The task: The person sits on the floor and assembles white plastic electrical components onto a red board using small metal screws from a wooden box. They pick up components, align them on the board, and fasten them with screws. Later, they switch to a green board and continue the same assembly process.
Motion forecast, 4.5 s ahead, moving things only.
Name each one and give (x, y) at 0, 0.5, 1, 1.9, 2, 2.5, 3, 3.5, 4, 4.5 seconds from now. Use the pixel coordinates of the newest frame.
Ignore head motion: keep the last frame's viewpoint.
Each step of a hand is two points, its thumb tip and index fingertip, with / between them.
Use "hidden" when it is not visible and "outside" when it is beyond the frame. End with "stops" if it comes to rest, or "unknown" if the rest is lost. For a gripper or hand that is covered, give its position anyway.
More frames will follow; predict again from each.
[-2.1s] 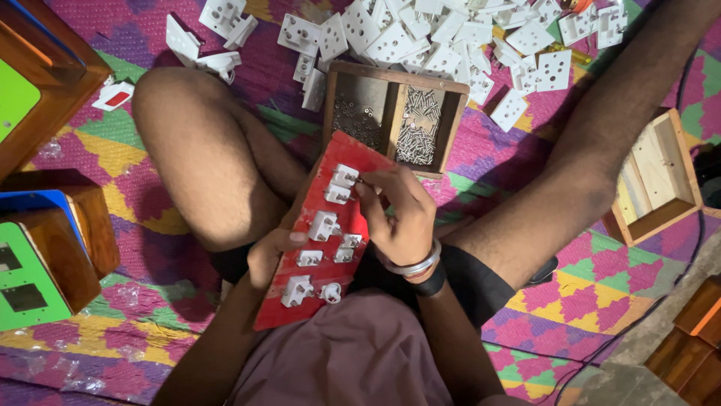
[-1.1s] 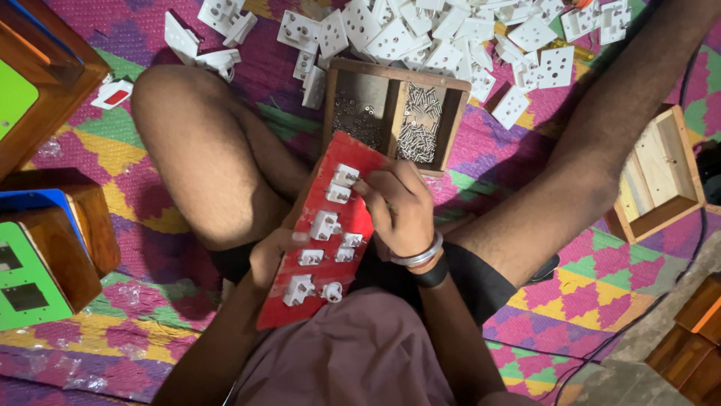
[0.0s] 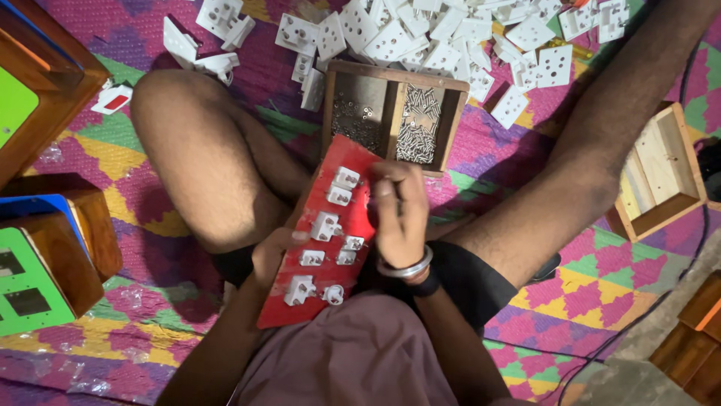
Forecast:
red switch board with white components: (322, 232) (320, 235) (320, 234) (314, 235) (312, 238) (307, 234) (311, 237) (313, 245) stops
left hand: (302, 236)/(338, 218) (293, 233)/(330, 207) (296, 230)/(333, 209) (289, 235)/(318, 225) (281, 239)/(306, 232) (269, 239)/(291, 232) (274, 245)/(295, 209) (285, 255)/(311, 198) (291, 257)/(314, 198) (293, 252)/(317, 201)
right hand: (386, 187)/(376, 181) (374, 207)/(362, 194) (373, 204)/(364, 192) (377, 197)/(367, 192) (387, 173)/(381, 166) (368, 143)/(373, 141) (383, 128)/(381, 126) (349, 209)/(344, 213) (346, 213)/(348, 209) (347, 213)/(346, 206)

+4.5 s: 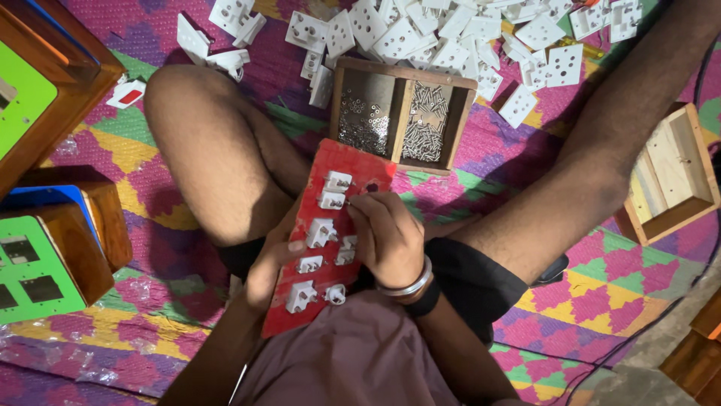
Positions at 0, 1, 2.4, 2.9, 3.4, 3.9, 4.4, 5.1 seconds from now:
red switch board with white components: (323, 237) (317, 230) (322, 232) (350, 251) (354, 254) (354, 256) (355, 255) (302, 240)
left hand: (303, 243)/(327, 194) (287, 227)/(315, 192) (298, 234)/(319, 176) (353, 259)/(376, 188) (354, 262)/(384, 183) (357, 265)/(381, 187) (361, 262)/(382, 185) (256, 252)/(283, 230)
right hand: (357, 205)/(356, 198) (355, 230)/(341, 216) (402, 114)/(401, 109) (401, 196)/(395, 189) (405, 198)/(402, 193) (403, 193)/(408, 190) (414, 176)/(426, 177) (365, 139)/(365, 139)

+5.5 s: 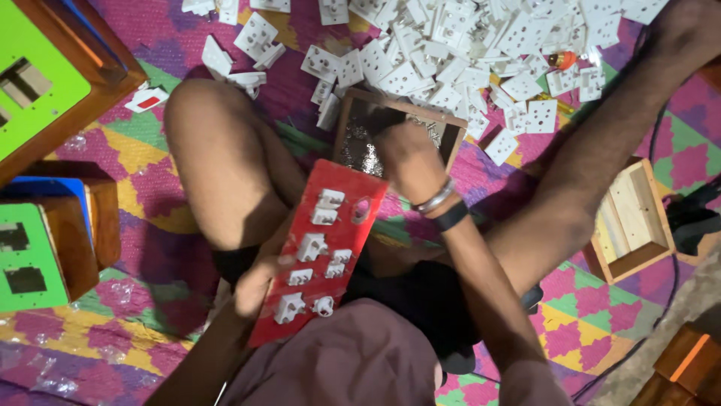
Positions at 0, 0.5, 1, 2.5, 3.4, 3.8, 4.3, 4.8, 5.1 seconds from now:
red switch board with white components: (315, 254) (345, 259) (348, 261) (351, 260) (358, 218) (374, 186) (364, 202) (347, 252) (351, 258)
left hand: (291, 258)/(319, 208) (346, 266)/(360, 198) (347, 268)/(362, 201) (353, 267)/(368, 201) (356, 240)/(369, 184) (359, 204)/(377, 157) (352, 224)/(371, 176) (352, 245)/(370, 187) (357, 262)/(374, 197)
right hand: (384, 152)/(379, 146) (386, 222)/(405, 226) (382, 230)/(389, 230) (374, 223)/(383, 220) (379, 212)/(384, 210) (380, 196)/(386, 197) (409, 209)/(412, 209) (408, 217)/(403, 215) (394, 231)/(394, 218)

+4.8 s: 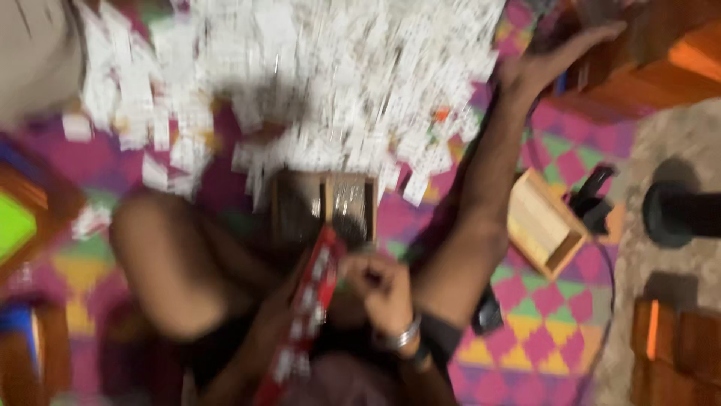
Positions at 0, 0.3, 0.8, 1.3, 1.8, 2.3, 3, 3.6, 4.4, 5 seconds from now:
red switch board with white components: (303, 316) (305, 319) (307, 325) (307, 323) (309, 322) (309, 321) (309, 322) (309, 320) (309, 322) (338, 273)
left hand: (303, 307)/(313, 255) (309, 320)/(314, 261) (312, 329)/(315, 269) (310, 328)/(315, 265) (314, 329)/(319, 267) (314, 330)/(319, 266) (314, 327)/(319, 267) (314, 325)/(318, 265) (311, 327)/(316, 268) (495, 119)/(512, 117)
right hand: (350, 271)/(344, 269) (337, 285)/(333, 274) (334, 293)/(328, 282) (332, 293)/(329, 282) (328, 287)/(334, 278) (329, 289)/(332, 278) (330, 292)/(334, 283) (335, 290)/(334, 280) (337, 288)/(331, 279) (435, 232)/(446, 212)

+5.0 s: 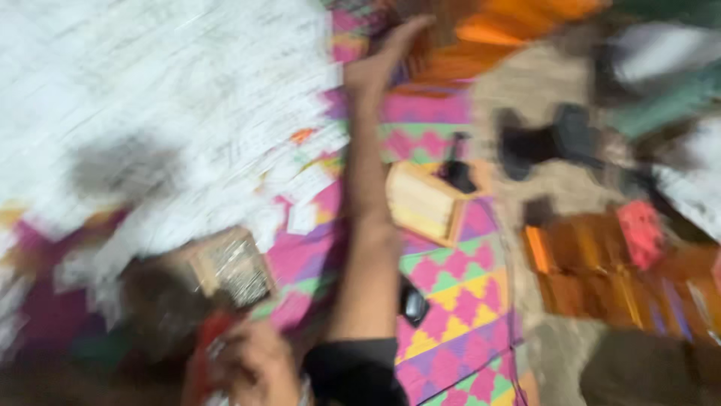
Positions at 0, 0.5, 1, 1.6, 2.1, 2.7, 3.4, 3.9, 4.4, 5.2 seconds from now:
red switch board with white components: (210, 361) (217, 344) (224, 329) outside outside outside outside outside outside outside
left hand: (310, 138)/(334, 124) (367, 44)/(413, 33) (278, 254)/(283, 218) outside/(182, 360) outside/(182, 356) outside/(182, 353) outside/(182, 354) outside/(189, 353) outside/(197, 356) outside/(192, 356)
right hand: (292, 274)/(293, 251) (387, 67)/(395, 56) (261, 273)/(264, 269) (201, 380)/(200, 372) (202, 373)/(200, 361) (205, 361)/(203, 354) (202, 368)/(202, 358) (206, 366)/(211, 350) (213, 349)/(225, 335) (205, 331)/(192, 342)

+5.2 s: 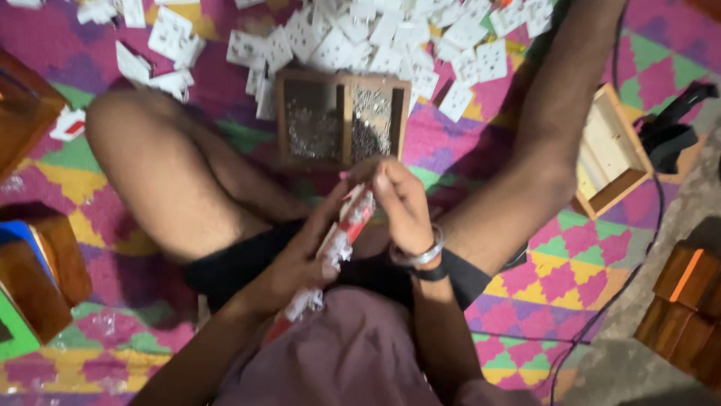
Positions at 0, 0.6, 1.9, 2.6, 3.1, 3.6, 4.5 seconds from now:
red switch board with white components: (327, 257) (485, 211) outside outside outside hidden hidden
empty wooden switch box: (608, 151) (608, 151) outside outside outside hidden hidden
left hand: (330, 269)/(346, 190) (464, 281)/(489, 149) (685, 193)/outside outside outside outside outside
right hand: (377, 176)/(356, 178) (576, 214)/(568, 181) (587, 218)/(612, 223) outside outside outside outside

